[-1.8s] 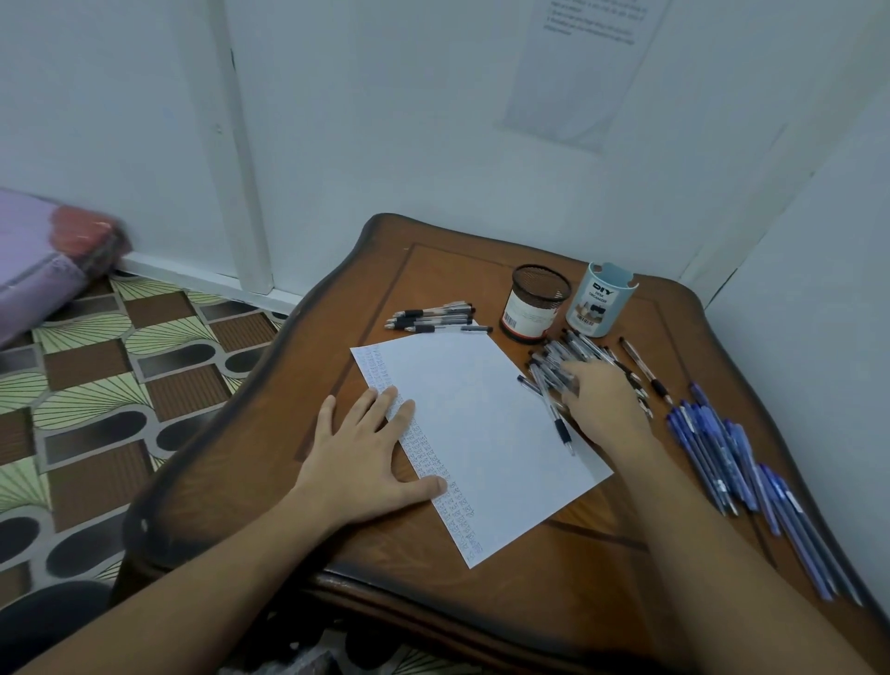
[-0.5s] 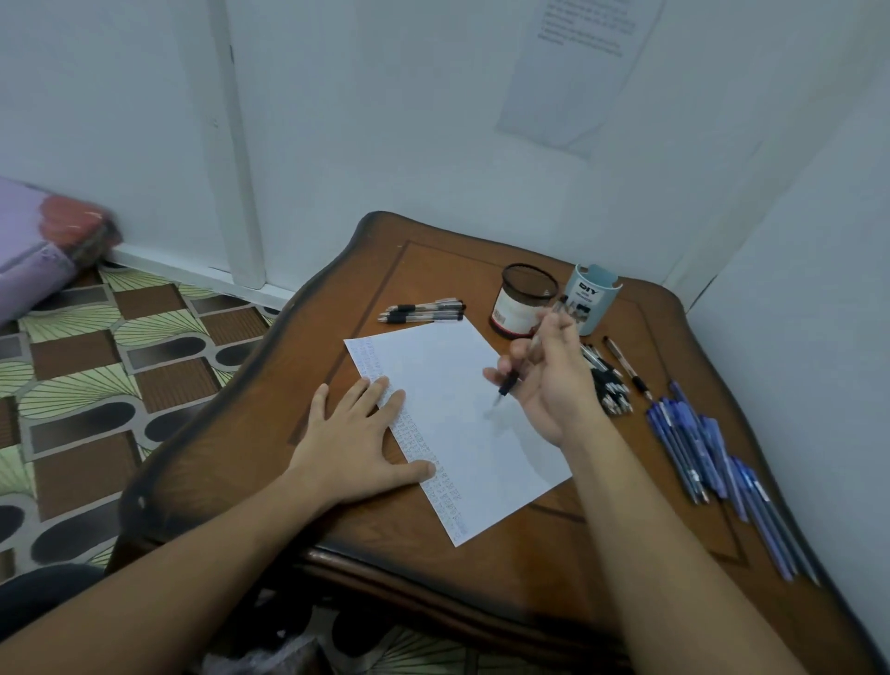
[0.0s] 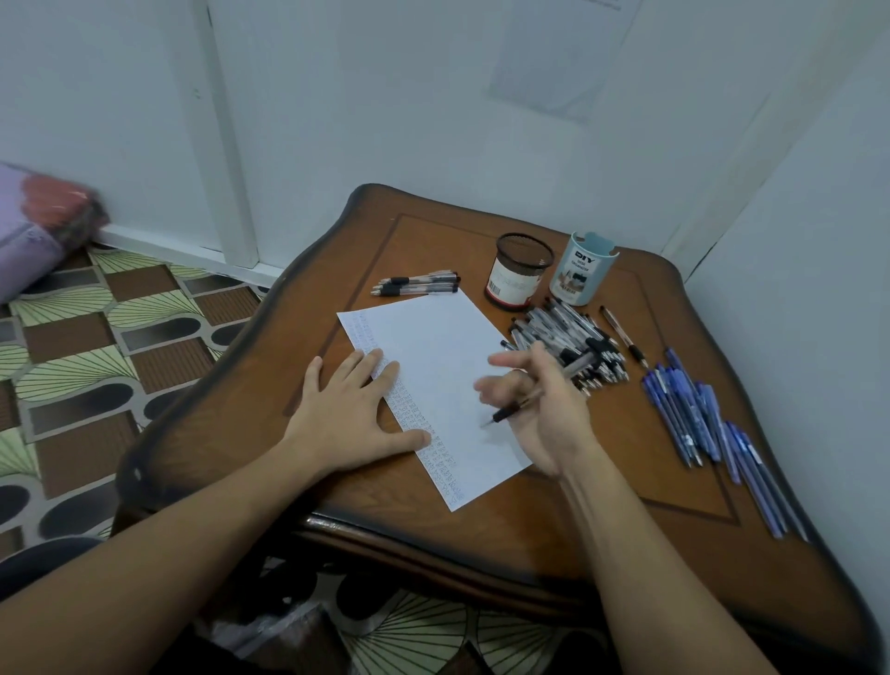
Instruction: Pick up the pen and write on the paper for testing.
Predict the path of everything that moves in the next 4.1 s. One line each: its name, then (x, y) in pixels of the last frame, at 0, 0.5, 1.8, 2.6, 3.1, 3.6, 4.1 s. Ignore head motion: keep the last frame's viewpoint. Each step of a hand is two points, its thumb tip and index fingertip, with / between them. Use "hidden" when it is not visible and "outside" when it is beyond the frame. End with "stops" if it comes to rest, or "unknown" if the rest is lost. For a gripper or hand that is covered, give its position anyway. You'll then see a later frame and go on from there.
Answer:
clear pen with black grip: (540, 388) (520, 431) (517, 433) (517, 434) (526, 429) (520, 399) (527, 339)
right hand: (530, 339)/(485, 359) (458, 431)/(489, 447) (468, 437)/(497, 453) (470, 439)/(497, 452) (479, 431)/(505, 446) (523, 365)/(487, 371) (523, 344)/(519, 332)

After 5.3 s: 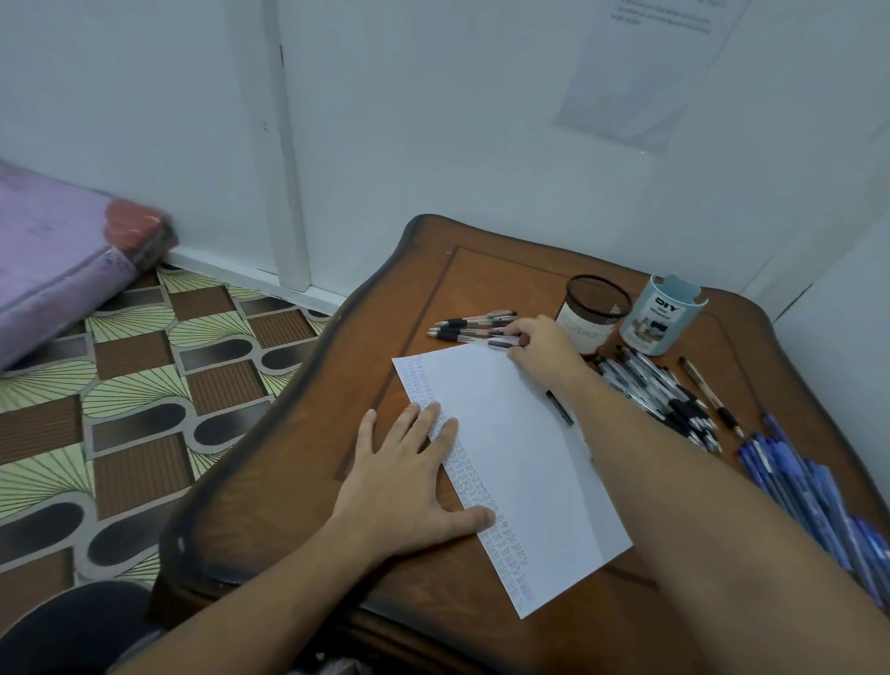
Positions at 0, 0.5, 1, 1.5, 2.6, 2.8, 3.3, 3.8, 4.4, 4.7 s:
clear pen with black grip: (480, 338) (581, 376) (642, 489) (627, 544) (613, 548) (618, 548) (620, 549) (625, 550) (626, 522) (615, 493)
right hand: (513, 348)/(505, 335) (601, 323)/(596, 329) (627, 404)/(590, 385) (545, 487)/(560, 511) (539, 534)/(582, 557) (544, 535)/(584, 555) (542, 532)/(587, 554) (548, 531)/(591, 551) (607, 443)/(566, 464) (595, 426)/(562, 437)

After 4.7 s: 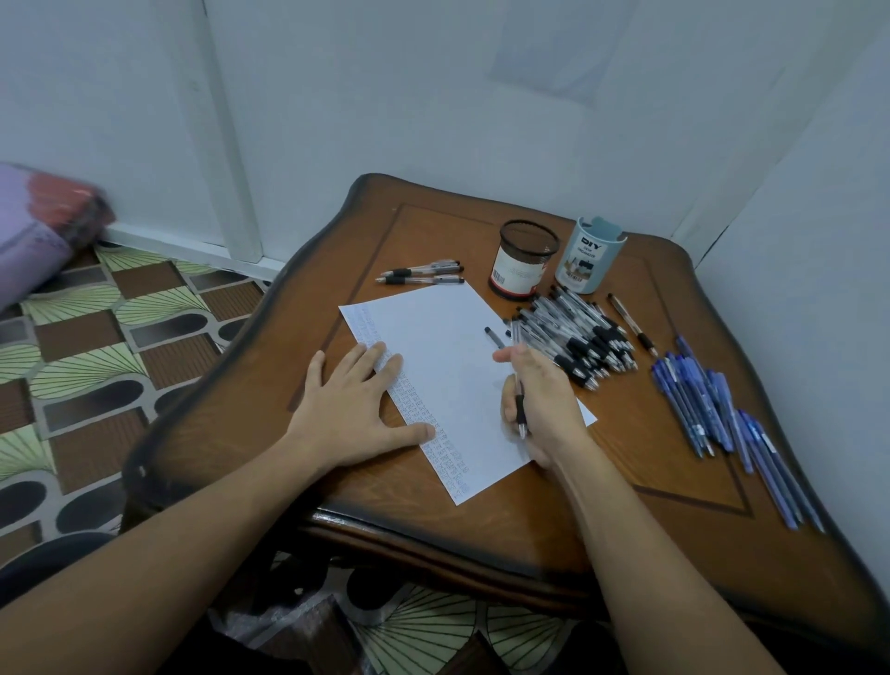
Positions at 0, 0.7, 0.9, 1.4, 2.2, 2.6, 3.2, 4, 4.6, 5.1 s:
clear pen with black grip: (519, 383) (510, 342) (513, 345) (520, 353) stops
clear pen with black grip: (421, 280) (421, 280) (421, 280) (423, 289) (526, 370) (543, 386) (541, 430) (529, 432) stops
right hand: (516, 343)/(490, 356) (514, 330)/(499, 322) (476, 297)/(459, 276) (456, 298)/(451, 295) (519, 317)/(519, 295) (558, 337)/(504, 364) (472, 437)/(501, 454) (471, 447)/(505, 458) stops

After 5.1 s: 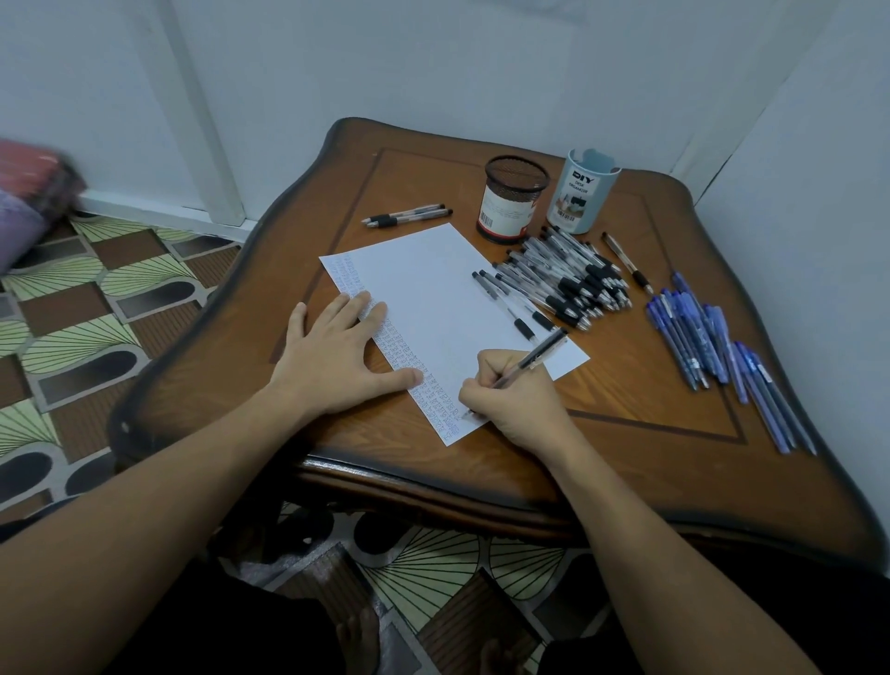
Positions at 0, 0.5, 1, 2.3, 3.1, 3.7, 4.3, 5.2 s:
clear pen with black grip: (517, 370) (522, 363) (517, 342) hidden hidden hidden hidden hidden
clear pen with black grip: (409, 218) (409, 218) (409, 218) (409, 218) (401, 227) (524, 268) (532, 315) (523, 376)
left hand: (421, 368)/(389, 298) (420, 367)/(388, 298) (420, 368)/(388, 297) (419, 363)/(372, 287) (418, 361)/(371, 284) (420, 364)/(372, 287) stops
right hand: (464, 386)/(498, 395) (470, 381)/(503, 390) (527, 296)/(485, 316) (481, 257)/(458, 247) (443, 227)/(435, 224) (558, 215)/(539, 197) (539, 253)/(487, 260) (466, 391)/(494, 403)

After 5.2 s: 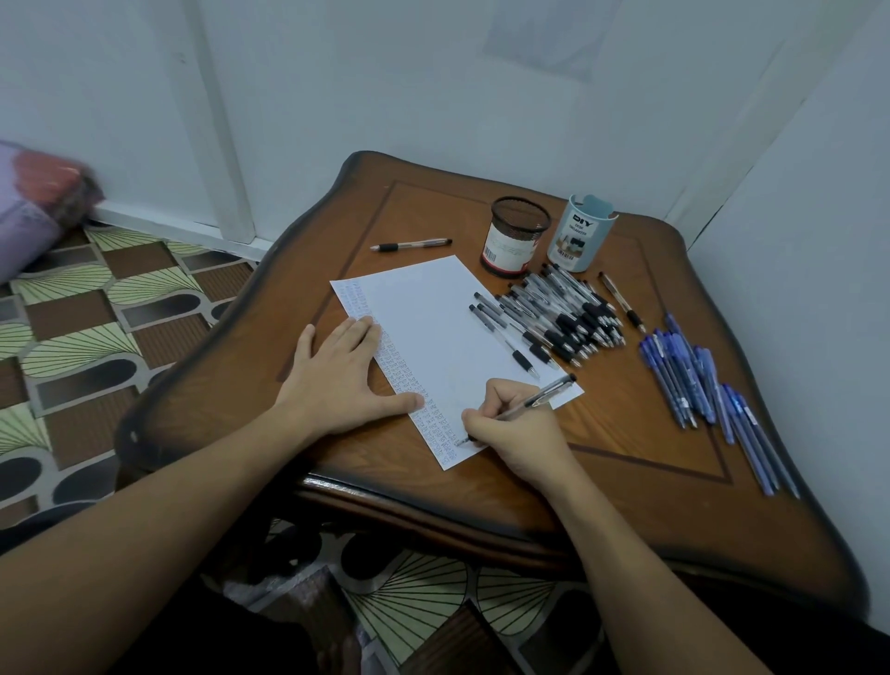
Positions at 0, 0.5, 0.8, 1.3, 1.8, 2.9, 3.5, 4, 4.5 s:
clear pen with black grip: (520, 408) (520, 407) (518, 406) (524, 406) (525, 406) (510, 367) (518, 305) hidden hidden
right hand: (466, 419)/(491, 432) (465, 421)/(493, 432) (464, 418)/(495, 430) (470, 418)/(501, 430) (471, 419)/(502, 429) (511, 327)/(475, 335) (526, 318)/(516, 318) (473, 277)/(454, 261) (438, 252)/(434, 250)

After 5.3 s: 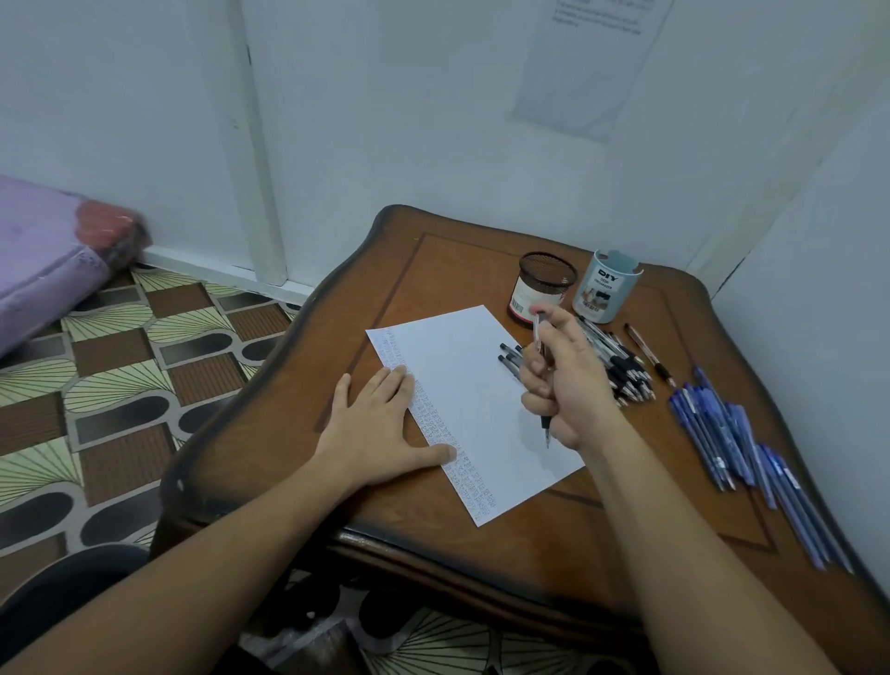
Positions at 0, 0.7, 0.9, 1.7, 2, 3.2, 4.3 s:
clear pen with black grip: (542, 379) (569, 451) (572, 467) (561, 463) (560, 464) (560, 464) (538, 441)
right hand: (539, 325)/(528, 307) (511, 428)/(528, 450) (495, 458)/(520, 474) (503, 482)/(534, 495) (504, 480)/(540, 490) (506, 478)/(540, 490) (534, 411)/(517, 407)

